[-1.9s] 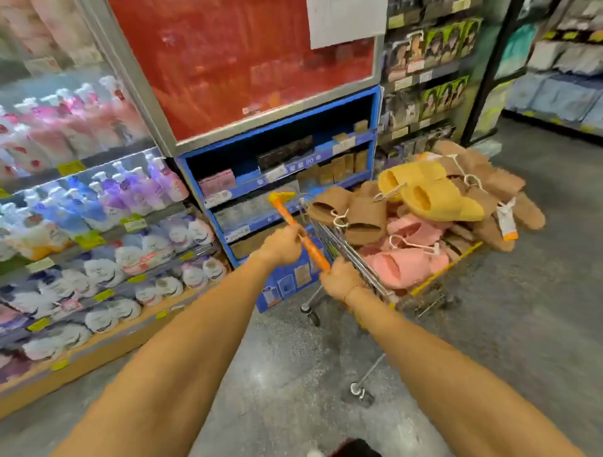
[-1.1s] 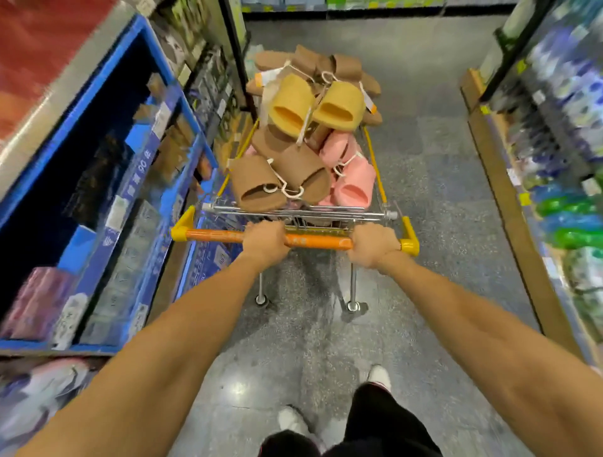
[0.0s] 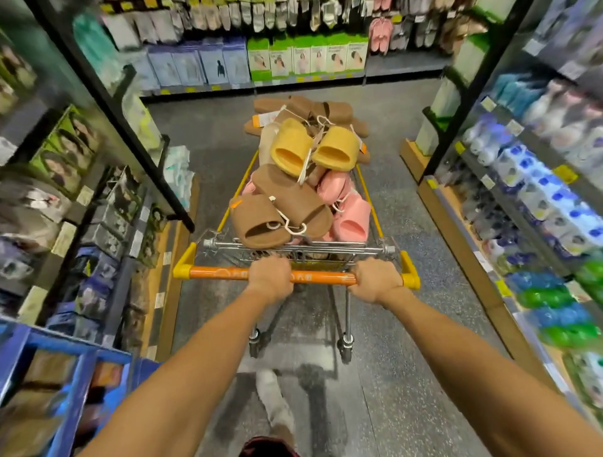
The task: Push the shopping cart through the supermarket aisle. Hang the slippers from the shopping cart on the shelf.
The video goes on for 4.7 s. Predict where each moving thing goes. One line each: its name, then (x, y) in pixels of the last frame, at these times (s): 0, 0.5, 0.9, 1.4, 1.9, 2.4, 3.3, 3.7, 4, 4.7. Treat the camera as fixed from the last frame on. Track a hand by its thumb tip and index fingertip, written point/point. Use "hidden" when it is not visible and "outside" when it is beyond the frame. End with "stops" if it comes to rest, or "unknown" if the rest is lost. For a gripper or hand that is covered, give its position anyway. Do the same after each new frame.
shopping cart with orange handle: (301, 226) (322, 166) (334, 124) (354, 90) (377, 68) (400, 55) (433, 41) (439, 39) stops
brown slipper pair on hanger: (287, 107) (287, 107) (287, 107) (287, 107) (287, 107) (287, 107) (287, 107) (287, 107) (287, 107) outside
left hand: (288, 280)/(282, 273) (298, 160)/(293, 158) (310, 102)/(308, 101) (325, 59)/(323, 57) (347, 29)/(346, 29) (377, 14)/(376, 14) outside outside outside outside
right hand: (350, 286)/(359, 283) (341, 168)/(349, 167) (343, 108)/(349, 107) (345, 60)/(352, 63) (362, 30)/(367, 33) (390, 10)/(394, 13) outside outside outside outside

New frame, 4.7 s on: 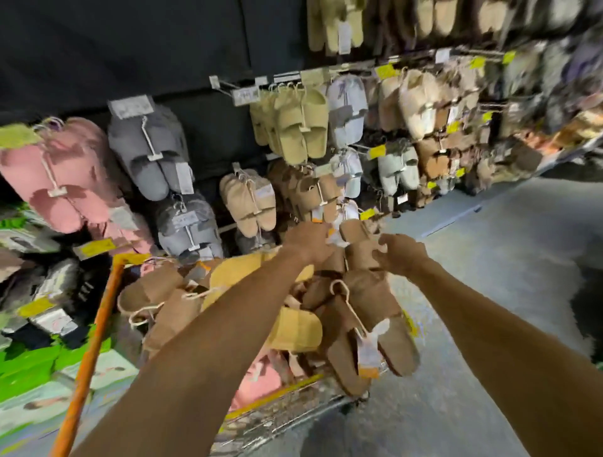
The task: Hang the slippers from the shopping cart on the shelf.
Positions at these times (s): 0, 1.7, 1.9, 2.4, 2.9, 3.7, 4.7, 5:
brown slipper pair on hanger: (351, 253) (345, 275) (345, 241) (344, 137) (391, 72) (377, 35) outside outside
left hand: (334, 242)/(324, 242) (365, 222)/(353, 219) (364, 197)/(354, 193) (371, 103)/(355, 122) (429, 1)/(431, 11) outside outside outside
right hand: (373, 252)/(380, 245) (355, 232)/(358, 236) (363, 205)/(365, 210) (404, 114)/(398, 117) (450, 53)/(456, 59) outside outside outside

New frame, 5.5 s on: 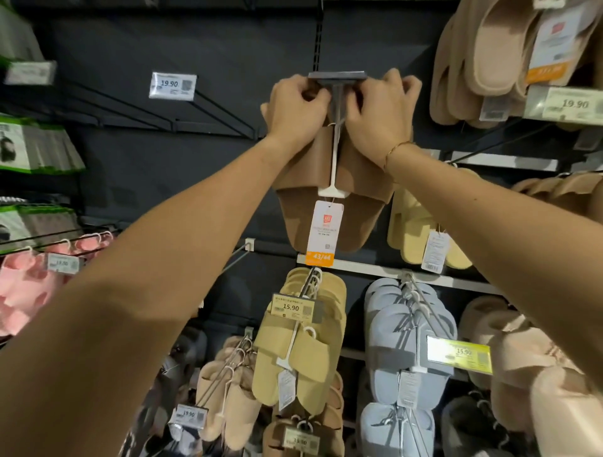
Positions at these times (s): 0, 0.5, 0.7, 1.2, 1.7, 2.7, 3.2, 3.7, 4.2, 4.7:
brown slipper pair on hanger: (334, 188) (340, 192) (338, 199) (338, 201) (332, 198) hidden hidden hidden (323, 220) (323, 220)
left hand: (325, 85)/(326, 95) (326, 115)/(327, 111) (338, 126)/(333, 136) (332, 152)/(333, 155) (328, 149)/(325, 150) unknown
right hand: (353, 86)/(351, 100) (350, 106)/(352, 113) (346, 122)/(348, 135) (346, 148)/(349, 158) (347, 150)/(350, 159) unknown

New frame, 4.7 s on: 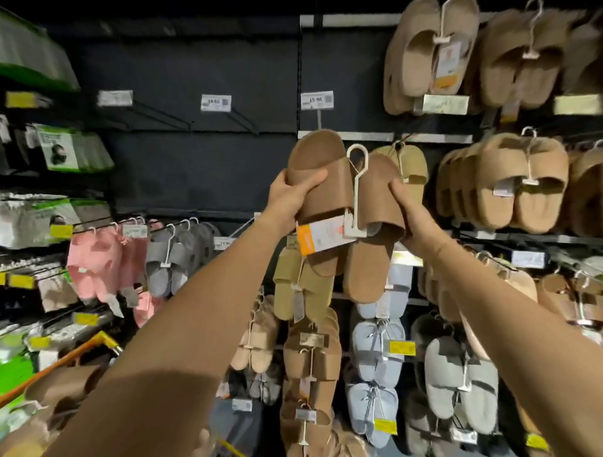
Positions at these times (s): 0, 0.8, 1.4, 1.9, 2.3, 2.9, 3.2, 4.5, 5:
brown slipper pair with round sticker: (347, 212) (320, 154) (318, 155) (318, 154) (318, 156) (319, 166) (319, 169) hidden hidden
left hand: (326, 174)/(308, 171) (301, 129)/(293, 134) (304, 122)/(296, 131) (296, 120)/(301, 131) (303, 125)/(298, 136) (308, 141)/(290, 148) (307, 148)/(301, 156) (239, 443)/(246, 445) unknown
right hand: (387, 181)/(378, 190) (336, 124)/(347, 135) (335, 123)/(345, 137) (332, 119)/(344, 131) (334, 122)/(351, 133) (329, 140)/(345, 147) (332, 143)/(348, 153) (233, 421)/(244, 433) outside

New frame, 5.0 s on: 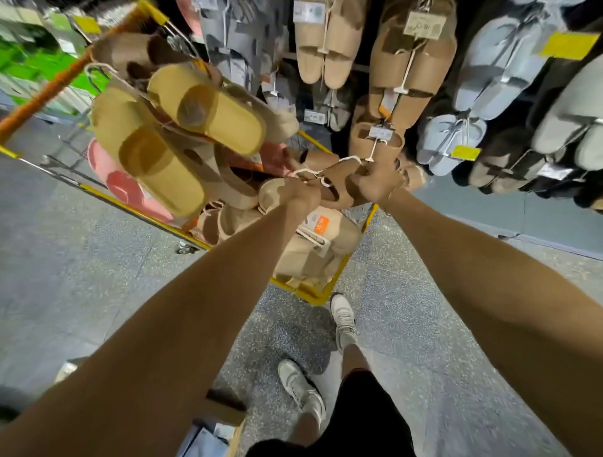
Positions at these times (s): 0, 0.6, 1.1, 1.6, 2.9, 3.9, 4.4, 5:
brown slipper pair on hanger: (334, 181) (360, 146) (476, 46) hidden hidden outside hidden hidden
right hand: (353, 176)/(357, 179) (334, 162)/(344, 177) (554, 6)/(505, 34) unknown

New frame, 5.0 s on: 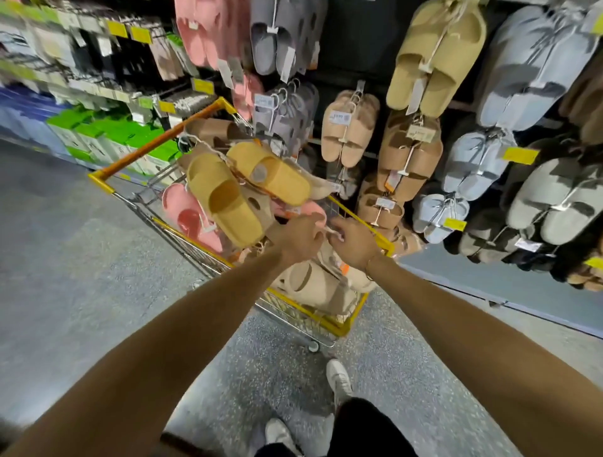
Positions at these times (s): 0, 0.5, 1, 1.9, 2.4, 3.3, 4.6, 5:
brown slipper pair on hanger: (209, 135) (209, 135) (209, 135) (209, 135) (202, 138) (200, 100) outside outside
left hand: (320, 234)/(321, 222) (292, 276)/(288, 276) (297, 269)/(294, 277) (239, 132)/(238, 138) (180, 152)/(176, 159) (175, 73)/(175, 66) outside outside
right hand: (330, 235)/(328, 227) (327, 273)/(327, 264) (324, 261)/(329, 260) (253, 129)/(259, 135) (211, 132)/(217, 134) (231, 93)/(233, 98) outside outside

